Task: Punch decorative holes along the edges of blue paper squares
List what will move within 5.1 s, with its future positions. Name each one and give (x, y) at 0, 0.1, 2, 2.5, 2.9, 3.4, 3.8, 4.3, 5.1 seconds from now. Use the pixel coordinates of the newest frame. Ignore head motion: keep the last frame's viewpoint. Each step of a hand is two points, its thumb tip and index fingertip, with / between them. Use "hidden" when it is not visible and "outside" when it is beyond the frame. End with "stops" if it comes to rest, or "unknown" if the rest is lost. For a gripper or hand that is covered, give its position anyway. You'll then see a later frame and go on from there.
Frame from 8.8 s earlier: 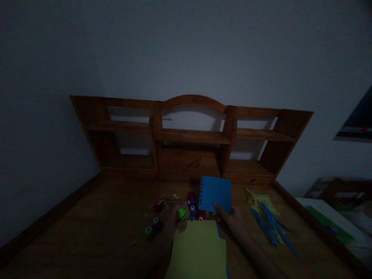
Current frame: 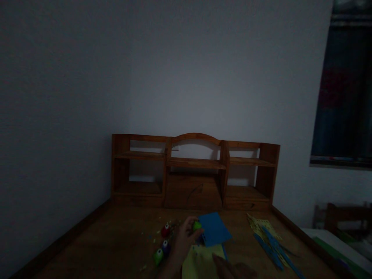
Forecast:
green craft punch: (197, 226) (200, 227) (224, 211) (231, 216) (235, 219) (231, 221) (230, 223) hidden hidden
purple craft punch: (166, 248) (166, 248) (166, 248) (166, 248) (166, 248) (166, 248) (167, 246) (189, 229) (226, 212)

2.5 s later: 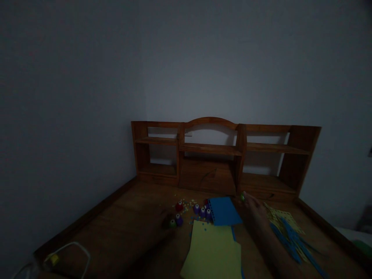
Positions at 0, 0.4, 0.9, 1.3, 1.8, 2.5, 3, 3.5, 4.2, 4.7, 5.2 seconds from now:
blue paper square: (224, 211) (224, 211) (224, 211) (224, 211) (224, 211) (222, 212) (214, 183) (207, 183) (196, 184) (197, 186) (198, 188)
green craft punch: (244, 203) (249, 206) (244, 208) (243, 209) hidden hidden hidden hidden (234, 207) stops
purple craft punch: (178, 220) (178, 220) (178, 220) (180, 219) (199, 208) (238, 199) (242, 199) (228, 212) (223, 203) (219, 196) (217, 209)

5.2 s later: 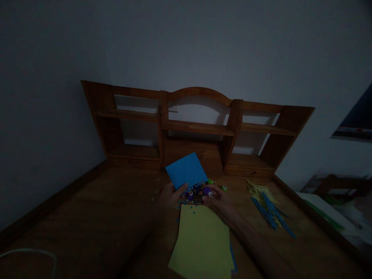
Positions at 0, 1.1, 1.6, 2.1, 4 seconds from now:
blue paper square: (187, 172) hidden hidden (193, 180) hidden
right hand: (205, 199)/(206, 189) (207, 195)/(208, 189) (208, 193)/(207, 191) (208, 193)/(207, 191) (214, 195)/(208, 193)

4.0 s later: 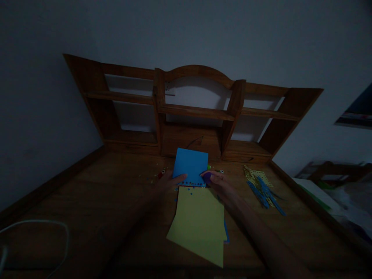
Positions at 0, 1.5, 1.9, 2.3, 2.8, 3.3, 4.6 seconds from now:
blue paper square: hidden hidden hidden (189, 160) (193, 164) stops
purple craft punch: (208, 177) (199, 178) (199, 179) (198, 182) (195, 185) stops
right hand: (210, 177)/(204, 175) (199, 185)/(197, 180) (200, 185)/(197, 180) (198, 187)/(196, 181) (197, 186)/(197, 189) stops

